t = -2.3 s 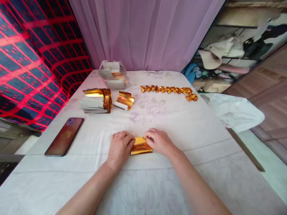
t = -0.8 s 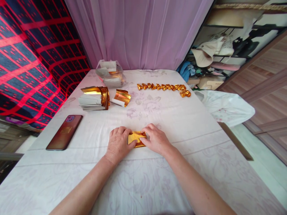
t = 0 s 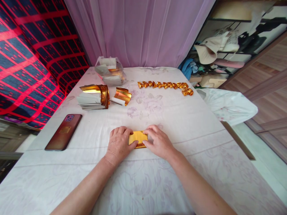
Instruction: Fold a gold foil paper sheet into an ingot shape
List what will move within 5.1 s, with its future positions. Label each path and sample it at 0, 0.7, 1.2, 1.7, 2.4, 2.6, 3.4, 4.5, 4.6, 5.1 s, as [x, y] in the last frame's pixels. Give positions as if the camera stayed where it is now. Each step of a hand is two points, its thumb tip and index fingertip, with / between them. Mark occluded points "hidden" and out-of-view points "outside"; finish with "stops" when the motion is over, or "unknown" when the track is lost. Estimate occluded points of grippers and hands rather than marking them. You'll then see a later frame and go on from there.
left hand: [135, 141]/[132, 135] [135, 141]/[132, 135] [135, 141]/[132, 135] [142, 146]/[133, 136] [131, 146]/[132, 135] [129, 146]/[133, 135] [129, 146]/[132, 135] [136, 150]/[137, 146] [137, 150]/[138, 147] [137, 147]/[136, 147]
right hand: [145, 140]/[143, 135] [142, 143]/[140, 143] [146, 146]/[144, 143] [147, 147]/[143, 141] [147, 146]/[143, 141] [148, 146]/[143, 141] [146, 145]/[147, 132] [147, 147]/[143, 146] stops

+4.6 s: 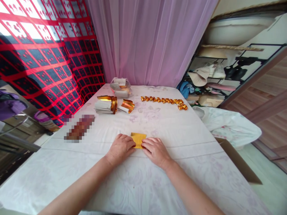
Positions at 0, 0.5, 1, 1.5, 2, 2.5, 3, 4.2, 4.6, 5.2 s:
left hand: [135, 149]/[135, 147] [135, 145]/[134, 147] [134, 142]/[133, 144] [134, 141]/[131, 145] [134, 141]/[129, 145] [134, 141]/[129, 144] [138, 152]/[141, 146] [139, 154]/[141, 145] stops
right hand: [143, 148]/[140, 146] [144, 147]/[141, 147] [146, 143]/[146, 146] [146, 143]/[146, 145] [146, 142]/[147, 145] [146, 142]/[147, 145] [146, 142]/[147, 145] [146, 142]/[147, 145] [147, 142]/[147, 141] [144, 144]/[146, 143]

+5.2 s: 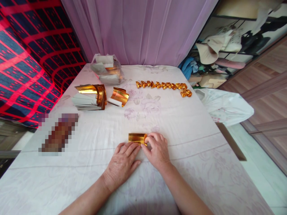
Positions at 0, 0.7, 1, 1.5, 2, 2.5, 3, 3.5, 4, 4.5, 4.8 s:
left hand: [140, 159]/[141, 146] [140, 159]/[141, 146] [142, 159]/[142, 146] [135, 157]/[138, 147] [125, 155]/[129, 147] [134, 158]/[136, 148] [132, 157]/[134, 147] [131, 148]/[134, 147] [127, 142]/[124, 131] [124, 144]/[127, 143] [129, 140]/[129, 139]
right hand: [143, 144]/[145, 144] [147, 150]/[143, 141] [143, 156]/[142, 141] [144, 156]/[144, 143] [144, 156]/[144, 142] [143, 154]/[144, 142] [144, 154]/[142, 143] [148, 145]/[149, 136] [146, 145]/[144, 140] [147, 146]/[143, 145] [148, 139]/[145, 141]

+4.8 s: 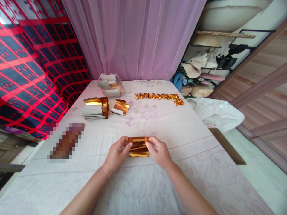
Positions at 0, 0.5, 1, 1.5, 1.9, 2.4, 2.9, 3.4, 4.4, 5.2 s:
gold foil paper sheet: [139, 147] [141, 146] [141, 144] [142, 144] [141, 143] [141, 141] stops
left hand: [131, 143]/[131, 143] [133, 147]/[136, 141] [142, 157]/[142, 147] [139, 155]/[141, 147] [140, 154]/[141, 147] [137, 152]/[140, 143] [139, 154]/[141, 146] [140, 155]/[141, 144] [148, 164]/[145, 149] [145, 163]/[145, 149]
right hand: [148, 142]/[146, 144] [149, 141]/[148, 143] [149, 141]/[148, 138] [155, 145]/[147, 144] [148, 152]/[148, 148] [149, 145]/[148, 147] [147, 142]/[149, 146] [147, 142]/[149, 146] [147, 141]/[149, 145] [147, 142]/[149, 140]

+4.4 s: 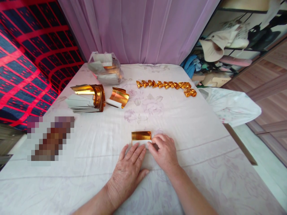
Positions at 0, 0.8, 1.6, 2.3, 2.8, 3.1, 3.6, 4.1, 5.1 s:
left hand: [149, 169]/[147, 150] [146, 167]/[147, 150] [146, 167]/[146, 150] [145, 166]/[146, 149] [146, 166]/[146, 150] [147, 166]/[146, 150] [147, 165]/[147, 149] [141, 165]/[142, 150] [134, 164]/[134, 150]
right hand: [150, 141]/[152, 145] [150, 141]/[152, 139] [149, 142]/[150, 143] [148, 144]/[150, 142] [151, 147]/[149, 143] [153, 146]/[149, 142] [149, 145]/[149, 142] [149, 145]/[149, 142] [139, 155]/[135, 145]

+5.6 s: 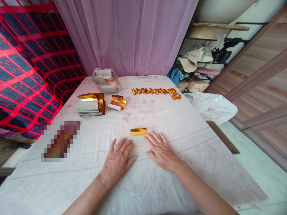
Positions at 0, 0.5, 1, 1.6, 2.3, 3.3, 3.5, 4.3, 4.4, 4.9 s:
gold foil paper sheet: [139, 135] [139, 135] [139, 136] [139, 138] [139, 141] [139, 141] [140, 143] [146, 132] [145, 131] [146, 141]
left hand: [134, 156]/[134, 145] [133, 155]/[134, 145] [131, 154]/[132, 141] [133, 155]/[133, 141] [131, 150]/[133, 145] [131, 151]/[133, 145] [132, 150]/[133, 144] [146, 143]/[144, 139] [143, 139]/[143, 140] [143, 140]/[141, 147]
right hand: [147, 152]/[143, 139] [147, 139]/[145, 135] [147, 140]/[145, 136] [149, 147]/[145, 149] [144, 148]/[144, 147] [147, 138]/[147, 136] [148, 139]/[146, 138] [148, 144]/[145, 140] [150, 144]/[145, 141] [152, 136]/[152, 136]

